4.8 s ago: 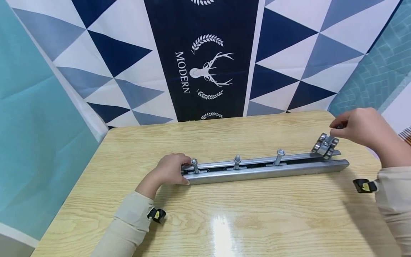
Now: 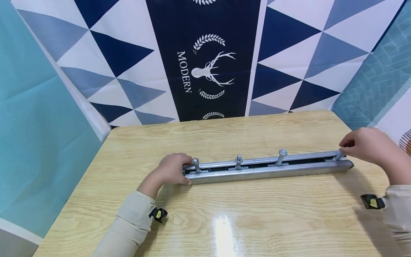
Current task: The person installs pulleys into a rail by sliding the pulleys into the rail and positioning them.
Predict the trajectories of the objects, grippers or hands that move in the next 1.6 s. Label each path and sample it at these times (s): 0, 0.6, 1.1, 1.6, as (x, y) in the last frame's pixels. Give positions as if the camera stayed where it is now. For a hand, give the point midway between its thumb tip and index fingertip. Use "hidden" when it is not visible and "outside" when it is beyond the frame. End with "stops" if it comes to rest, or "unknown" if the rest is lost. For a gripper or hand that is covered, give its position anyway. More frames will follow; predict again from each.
four-wheel metal pulley with bolt: (336, 158) (329, 159) (325, 159) (322, 159)
right hand: (349, 150) (340, 151) (335, 152) (331, 153)

